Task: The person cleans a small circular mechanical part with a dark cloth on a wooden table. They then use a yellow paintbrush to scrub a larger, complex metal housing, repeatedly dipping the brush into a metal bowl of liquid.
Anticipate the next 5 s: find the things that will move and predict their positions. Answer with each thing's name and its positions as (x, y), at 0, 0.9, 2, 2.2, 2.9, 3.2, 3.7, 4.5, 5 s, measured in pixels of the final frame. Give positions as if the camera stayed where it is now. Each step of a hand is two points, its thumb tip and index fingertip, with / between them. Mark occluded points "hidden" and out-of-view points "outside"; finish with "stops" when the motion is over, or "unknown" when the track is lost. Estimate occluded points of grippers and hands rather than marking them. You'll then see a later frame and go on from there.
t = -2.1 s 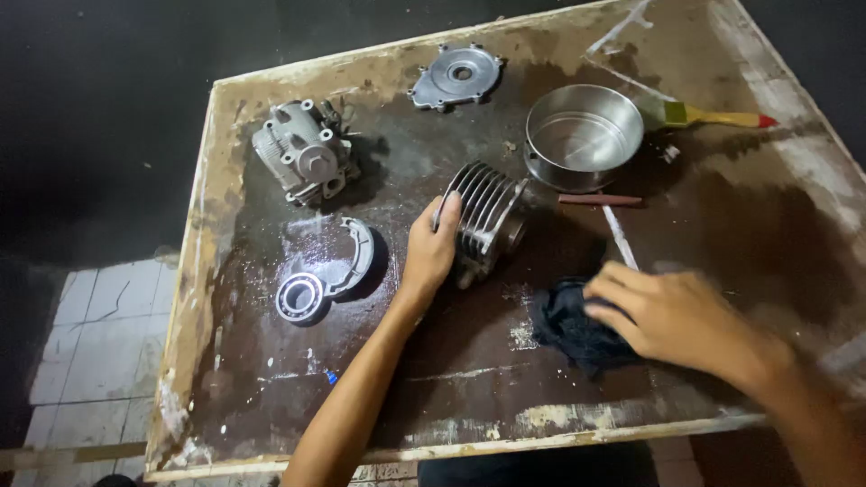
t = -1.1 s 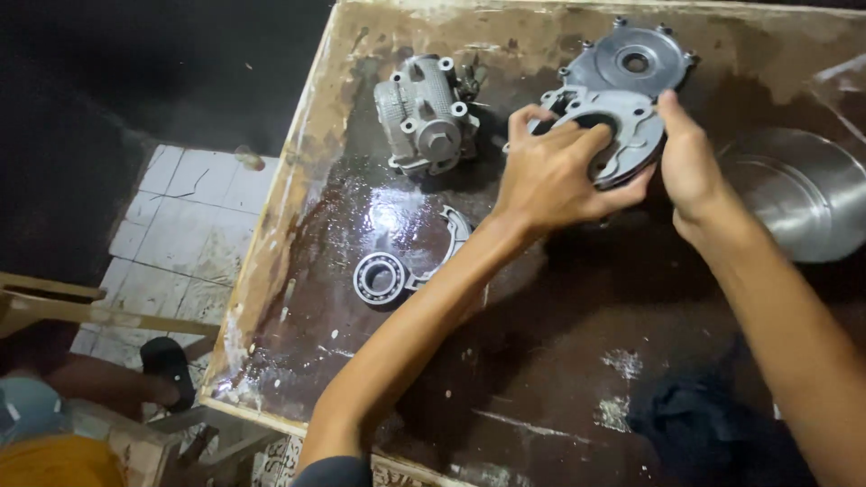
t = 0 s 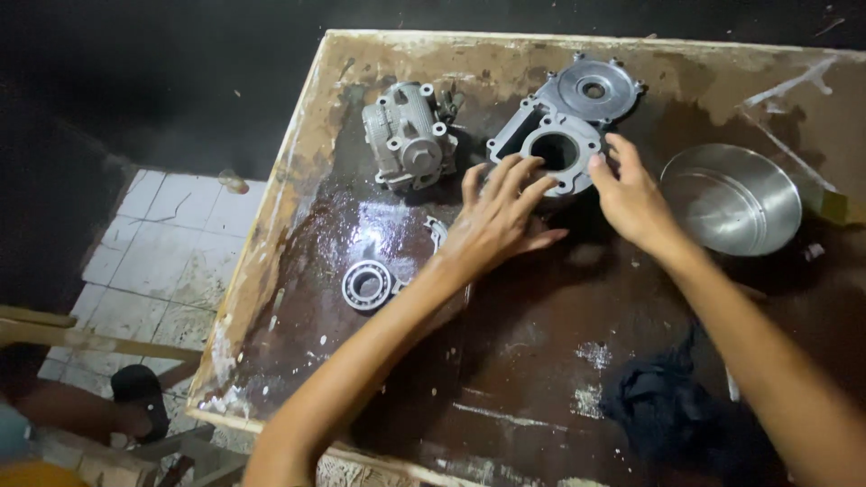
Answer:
round steel ball bearing: (367, 284) (366, 288) (568, 240) (573, 231) (580, 266) (587, 273) (585, 278) (557, 271) (564, 278)
dark cloth rag: (670, 410) (654, 424) (669, 331) (654, 309) (666, 335) (679, 337) (685, 334) (612, 333) (630, 357)
left hand: (563, 234)/(547, 177) (388, 301)/(362, 281) (554, 217)/(555, 190) (546, 205)/(568, 187) (535, 234)/(597, 228) (552, 245)/(606, 234) (556, 251)/(606, 237) (520, 242)/(572, 239) (524, 247)/(579, 248)
right hand: (595, 160)/(616, 137) (640, 422)/(641, 384) (693, 240)/(695, 230) (672, 228)/(683, 212) (578, 308)/(565, 280) (584, 308)/(571, 279) (585, 308)/(576, 278) (600, 297)/(585, 296) (620, 320)/(630, 306)

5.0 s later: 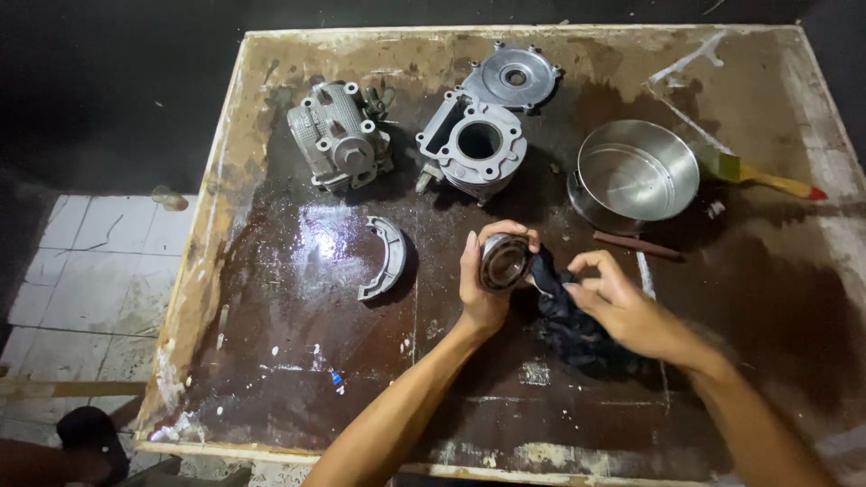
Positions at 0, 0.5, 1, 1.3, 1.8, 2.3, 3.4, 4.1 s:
round steel ball bearing: (505, 260) (501, 259) (513, 261) (509, 261) (533, 263) (545, 264) (536, 261) (534, 260)
dark cloth rag: (578, 325) (665, 370) (624, 341) (626, 343) (632, 348) (637, 346) (636, 351) (626, 357)
left hand: (466, 235)/(517, 229) (461, 236)/(514, 227) (472, 247)/(527, 235) (470, 254)/(512, 226) (516, 286)/(547, 222) (543, 289)/(556, 229) (535, 272)/(549, 228) (517, 260)/(537, 220)
right hand: (566, 291)/(574, 277) (646, 305)/(647, 303) (510, 284)/(522, 262) (528, 268)/(546, 244) (554, 271)/(573, 257) (544, 282)/(552, 262) (541, 284)/(547, 262) (547, 271)/(557, 249)

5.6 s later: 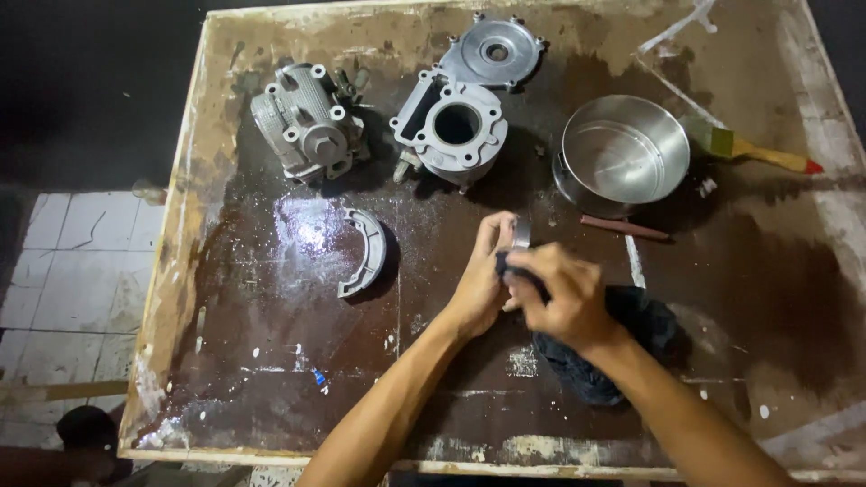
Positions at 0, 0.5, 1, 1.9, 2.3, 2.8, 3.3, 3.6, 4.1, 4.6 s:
round steel ball bearing: (518, 245) (514, 257) (515, 250) (526, 262) (511, 253) (518, 251) (520, 254) (521, 250) (533, 270) (517, 254)
left hand: (501, 227)/(519, 226) (497, 223)/(522, 222) (492, 227)/(515, 238) (526, 246)/(533, 231) (500, 227)/(524, 231) (503, 234)/(524, 235) (508, 236)/(527, 235) (510, 238)/(522, 240) (535, 247)/(541, 250) (504, 233)/(528, 244)
right hand: (507, 282)/(514, 265) (515, 286)/(520, 268) (510, 279)/(511, 264) (534, 280)/(553, 257) (505, 291)/(503, 273) (505, 278)/(507, 258) (522, 267)/(526, 248) (510, 276)/(519, 248) (554, 243)/(553, 240) (514, 277)/(532, 259)

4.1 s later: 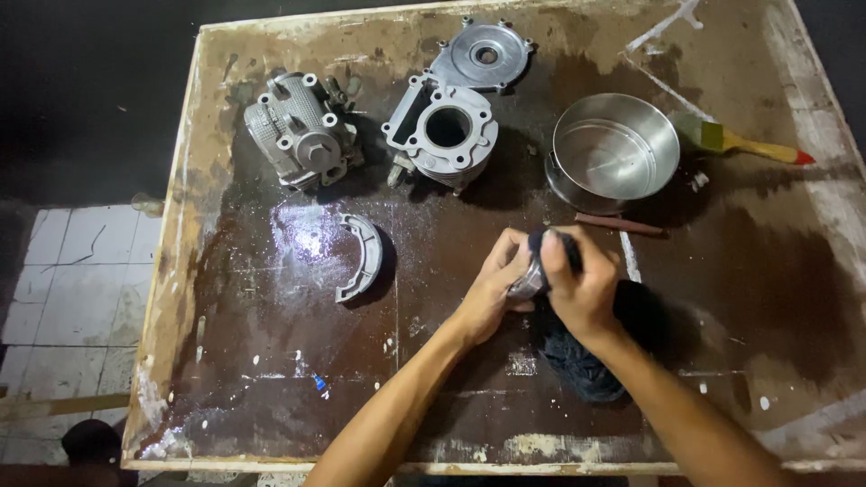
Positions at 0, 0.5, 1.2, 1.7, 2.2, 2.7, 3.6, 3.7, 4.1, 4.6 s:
round steel ball bearing: (528, 272) (511, 256) (515, 276) (518, 260) (516, 269) (505, 229) (517, 244) (518, 246) (507, 248) (516, 256)
left hand: (529, 249)/(535, 252) (497, 235)/(522, 246) (502, 239)/(527, 252) (504, 237)/(525, 255) (522, 245)/(531, 236) (485, 224)/(512, 232) (470, 218)/(514, 205) (473, 217)/(522, 200) (460, 226)/(515, 204) (484, 229)/(535, 232)
right hand: (546, 244)/(546, 241) (508, 278)/(526, 260) (514, 269)/(528, 249) (501, 291)/(516, 267) (547, 256)/(550, 240) (510, 261)/(526, 241) (514, 261)/(527, 239) (515, 254)/(528, 235) (499, 264)/(514, 247) (517, 252)/(534, 241)

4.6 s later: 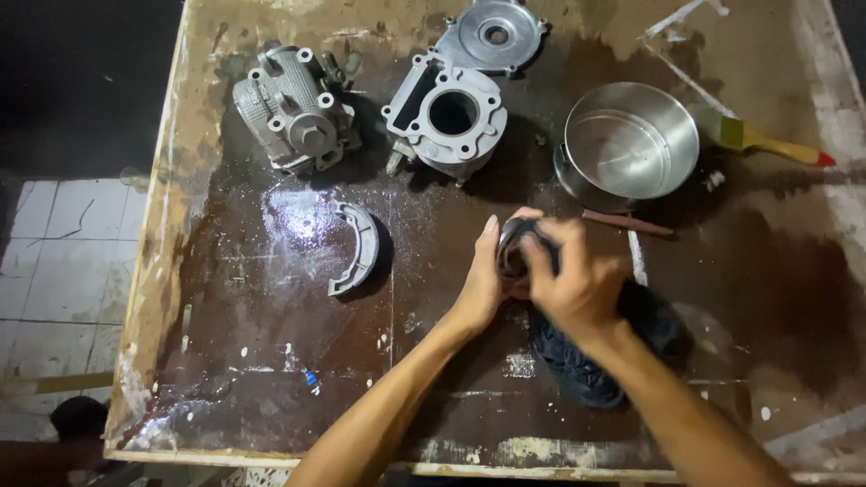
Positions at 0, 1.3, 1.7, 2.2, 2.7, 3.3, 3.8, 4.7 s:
round steel ball bearing: (518, 249) (500, 248) (489, 240) (502, 252) (511, 251) stops
dark cloth rag: (601, 344) (596, 343) (594, 344) (585, 344) (588, 346) (590, 346) (583, 343) (614, 345)
left hand: (487, 221)/(539, 225) (457, 224)/(514, 220) (445, 216)/(508, 213) (459, 220)/(526, 225) (470, 221)/(533, 225) (486, 228)/(540, 234) (486, 233)/(537, 250) (484, 230)/(537, 230)
right hand: (521, 246)/(538, 235) (525, 253)/(540, 241) (542, 270)/(562, 251) (547, 247)/(561, 233) (540, 254)/(546, 237) (536, 258)/(543, 243) (533, 241)/(549, 232) (513, 268)/(516, 258)

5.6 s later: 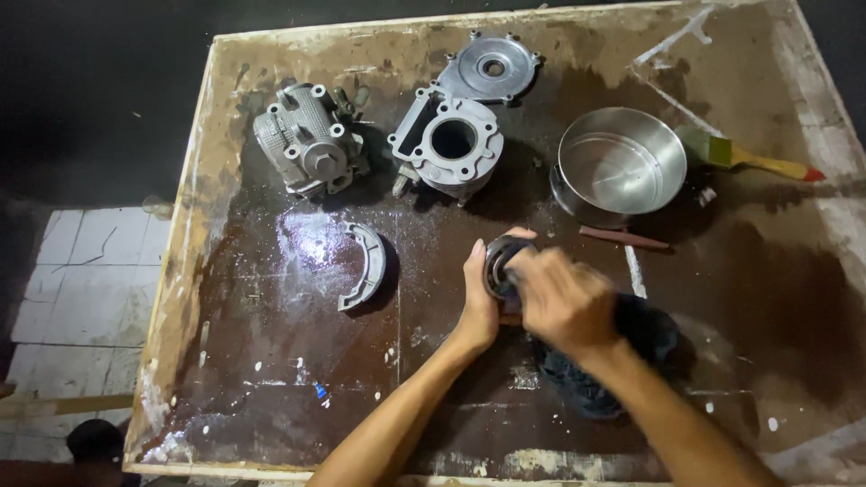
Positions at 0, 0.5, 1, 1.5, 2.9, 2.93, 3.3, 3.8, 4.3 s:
round steel ball bearing: (507, 268) (504, 262) (504, 268) (506, 258) (499, 262) (500, 266) (502, 260) (507, 260) (488, 271)
dark cloth rag: (609, 352) (614, 348) (611, 349) (603, 349) (605, 349) (609, 348) (594, 352) (592, 359) (573, 344)
left hand: (469, 241)/(530, 244) (467, 241)/(523, 237) (467, 233)/(520, 231) (471, 234)/(523, 231) (464, 237)/(522, 236) (465, 237)/(521, 236) (464, 233)/(518, 229) (475, 238)/(516, 223) (492, 293)/(484, 230)
right hand: (525, 266)/(523, 256) (514, 284)/(512, 273) (518, 282)/(513, 267) (519, 271)/(521, 258) (517, 275)/(519, 267) (516, 273)/(519, 265) (532, 262)/(529, 253) (524, 298)/(523, 279) (497, 260)/(501, 243)

